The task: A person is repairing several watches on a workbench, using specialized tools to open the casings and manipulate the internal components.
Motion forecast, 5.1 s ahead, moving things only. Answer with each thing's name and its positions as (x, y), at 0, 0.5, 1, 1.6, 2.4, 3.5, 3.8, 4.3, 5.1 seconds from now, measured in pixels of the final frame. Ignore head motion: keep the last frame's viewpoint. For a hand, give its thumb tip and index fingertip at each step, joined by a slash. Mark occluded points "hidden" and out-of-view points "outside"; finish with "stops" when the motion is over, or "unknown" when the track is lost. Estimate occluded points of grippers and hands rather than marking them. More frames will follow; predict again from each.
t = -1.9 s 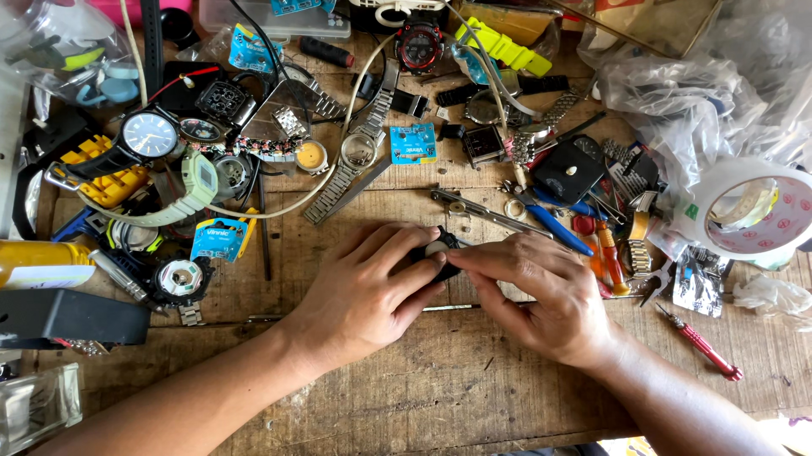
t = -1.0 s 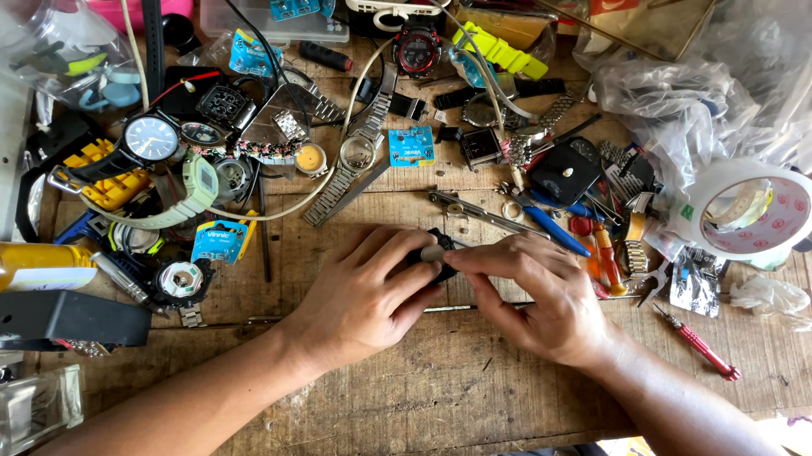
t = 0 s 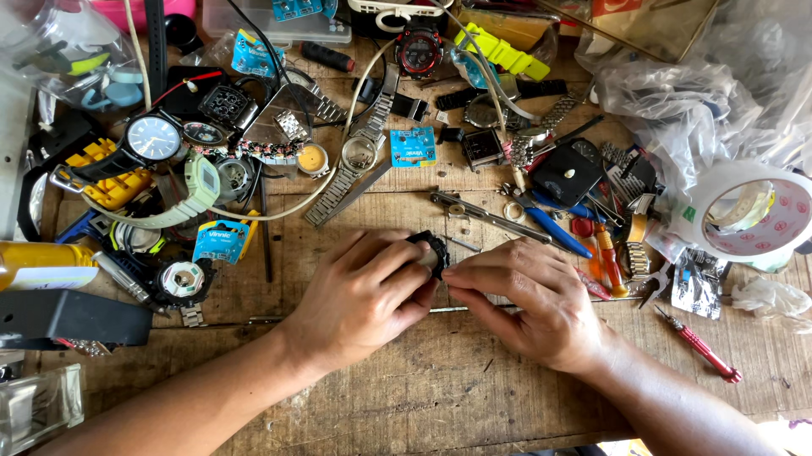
left hand: (435, 282)/(429, 273) (434, 283)/(431, 267) (435, 284)/(432, 273) (435, 285)/(428, 276) (435, 279)/(425, 266) (440, 286)/(436, 240) stops
right hand: (454, 294)/(453, 278) (459, 289)/(450, 275) (457, 291)/(446, 274) (445, 306)/(445, 282) (501, 257)/(494, 241) (491, 259)/(482, 242) (491, 260)/(479, 243) (487, 261)/(475, 244) (485, 263)/(473, 244)

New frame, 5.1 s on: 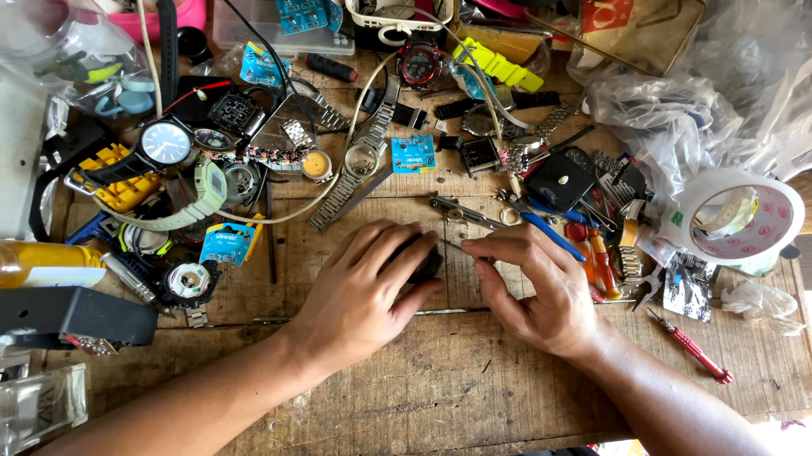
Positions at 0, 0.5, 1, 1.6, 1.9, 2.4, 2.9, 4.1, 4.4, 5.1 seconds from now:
black watch case: (420, 260) (417, 259) (385, 214) (370, 222) (374, 225) (403, 235) (399, 250) (395, 250) (396, 249) (409, 270)
red-handled case opener knife: (556, 271) (556, 271) (556, 271) (556, 271) (556, 271) (556, 271) (556, 271) (556, 271) (578, 277) (475, 279)
black watch back cover: hidden hidden hidden (372, 225) (375, 227) (404, 239) (399, 253) (394, 253) (395, 252) (407, 276)
left hand: (445, 289)/(434, 236) (443, 289)/(433, 236) (378, 223)/(396, 190) (344, 208)/(384, 194) (341, 208)/(390, 196) (404, 256)/(417, 199) (411, 261)/(431, 220) (421, 267)/(423, 236) (422, 268)/(423, 234) (435, 296)/(437, 257)
right hand: (483, 264)/(471, 245) (483, 265)/(468, 246) (485, 260)/(476, 244) (502, 247)/(477, 235) (500, 241)/(477, 231) (491, 254)/(502, 240) (500, 238)/(511, 225) (569, 287)/(581, 266) (571, 285)/(579, 275) (468, 286)/(456, 264)

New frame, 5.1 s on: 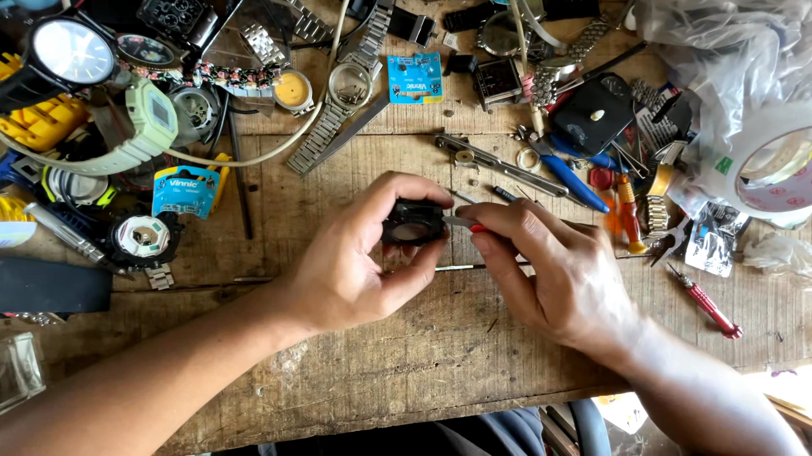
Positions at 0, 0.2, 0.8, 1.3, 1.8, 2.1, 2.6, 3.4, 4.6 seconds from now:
black watch case: (414, 223) (418, 227) (410, 233) (413, 226) (416, 224) (423, 230) (421, 234) (421, 246) (437, 195)
red-handled case opener knife: (488, 232) (486, 231) (478, 231) (485, 239) (489, 242) (488, 238) (488, 240) (481, 245) (495, 204)
black watch back cover: (411, 231) (415, 235) (408, 239) (411, 233) (414, 231) (421, 238) (419, 239) (418, 250) (439, 189)
left hand: (445, 254)/(449, 207) (447, 253)/(448, 207) (441, 248)/(428, 216) (443, 246)/(437, 210) (445, 243)/(440, 200) (445, 247)/(437, 212) (430, 260)/(451, 210) (434, 274)/(436, 236) (412, 210)/(445, 167)
right hand: (484, 242)/(470, 215) (481, 235)/(468, 214) (469, 241)/(460, 216) (475, 242)/(465, 227) (476, 242)/(469, 225) (477, 234)/(469, 222) (476, 238)/(470, 223) (466, 247)/(461, 237) (460, 228)/(460, 172)

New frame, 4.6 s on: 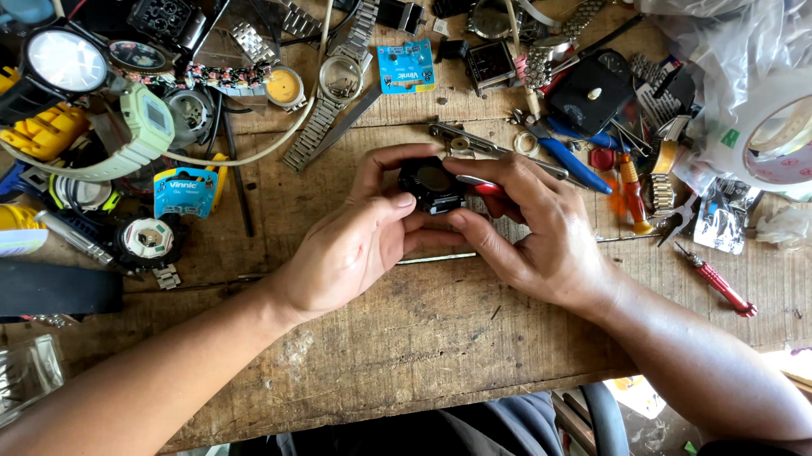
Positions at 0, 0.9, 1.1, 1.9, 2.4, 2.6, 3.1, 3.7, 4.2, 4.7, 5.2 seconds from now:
black watch case: (431, 185) (413, 169) (411, 168) (411, 171) (400, 176) (400, 179) (396, 177) (391, 177) (396, 181) (399, 180) (414, 194)
red-handled case opener knife: (492, 191) (477, 201) (472, 204) (471, 201) (455, 208) (456, 205) (458, 204) (465, 205) (480, 205) (471, 211) (470, 221)
black watch back cover: (433, 179) (415, 163) (412, 162) (411, 169) (400, 175) (400, 178) (396, 178) (393, 180) (398, 184) (401, 184) (414, 197)
left hand: (406, 201)/(437, 156) (397, 198)/(420, 132) (399, 199)/(413, 130) (409, 201)/(415, 129) (401, 181)/(411, 138) (402, 183)/(409, 143) (395, 180)/(406, 134) (383, 186)/(401, 140) (387, 198)/(406, 145) (391, 202)/(406, 146) (419, 209)/(424, 160)
right hand: (456, 217)/(453, 161) (479, 207)/(457, 159) (472, 209)/(457, 166) (464, 205)/(459, 163) (445, 219)/(443, 173) (445, 217)/(442, 171) (444, 213)/(438, 171) (457, 214)/(446, 182) (464, 213)/(467, 190) (459, 222)/(463, 200) (453, 233)/(463, 203)

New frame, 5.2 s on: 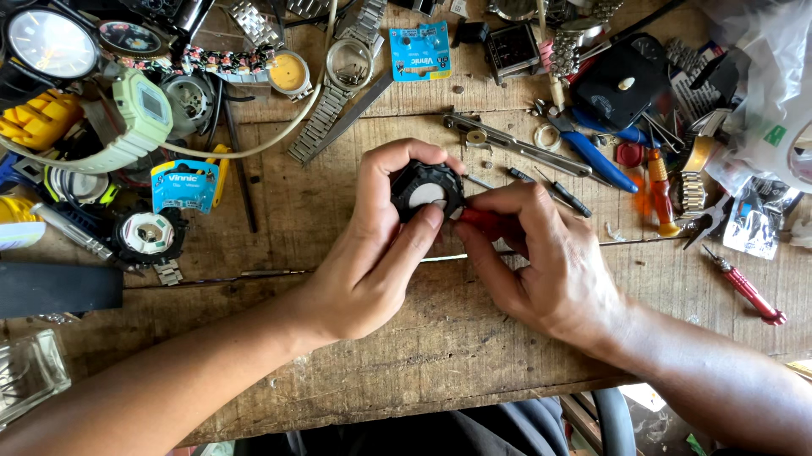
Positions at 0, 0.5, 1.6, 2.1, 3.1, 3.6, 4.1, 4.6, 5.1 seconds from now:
black watch case: (426, 194) (423, 195) (427, 207) (432, 212) (432, 222) (430, 224) (428, 210) (431, 206) (441, 207)
red-handled case opener knife: (485, 220) (488, 221) (507, 215) (505, 214) (515, 224) (514, 234) (517, 239) (512, 239) (520, 244)
black watch back cover: (426, 196) (423, 197) (426, 211) (431, 217) (429, 226) (426, 228) (425, 214) (429, 210) (438, 210)
left hand: (432, 210)/(439, 156) (422, 208)/(436, 161) (419, 223)/(449, 177) (420, 231)/(455, 186) (463, 255)/(461, 199) (454, 254)/(456, 201) (453, 248)/(445, 180) (452, 235)/(443, 172) (462, 239)/(460, 155)
right hand: (466, 233)/(478, 201) (471, 235)/(485, 209) (492, 213)/(508, 204) (495, 205)/(505, 206) (495, 233)/(505, 220) (491, 246)/(505, 227) (495, 253)/(507, 233) (487, 248)/(499, 232) (492, 253)/(511, 237)

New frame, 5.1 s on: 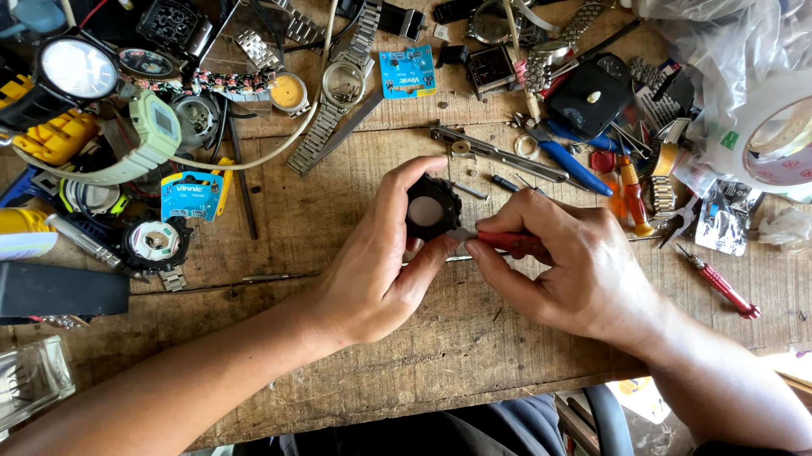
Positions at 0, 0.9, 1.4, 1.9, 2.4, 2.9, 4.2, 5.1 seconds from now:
black watch case: (429, 209) (446, 228) (449, 231) (444, 213) (445, 207) (458, 218) (452, 206) (394, 163)
red-handled case opener knife: (501, 241) (518, 234) (510, 226) (517, 212) (534, 200) (526, 209) (534, 181) (514, 203)
black watch back cover: (426, 212) (443, 231) (446, 235) (444, 216) (445, 211) (456, 223) (457, 230) (452, 215)
left hand: (449, 239)/(444, 161) (461, 252)/(458, 179) (455, 258)/(472, 195) (444, 243)/(443, 168) (436, 231)/(459, 174) (438, 231)/(482, 190) (431, 231)/(468, 162) (399, 199)/(386, 121)
right hand: (477, 250)/(493, 234) (494, 240)/(505, 224) (486, 234)/(492, 212) (494, 224)/(498, 209) (506, 211)/(511, 192) (508, 204)/(502, 201) (502, 196)/(515, 184) (474, 217)/(490, 194)

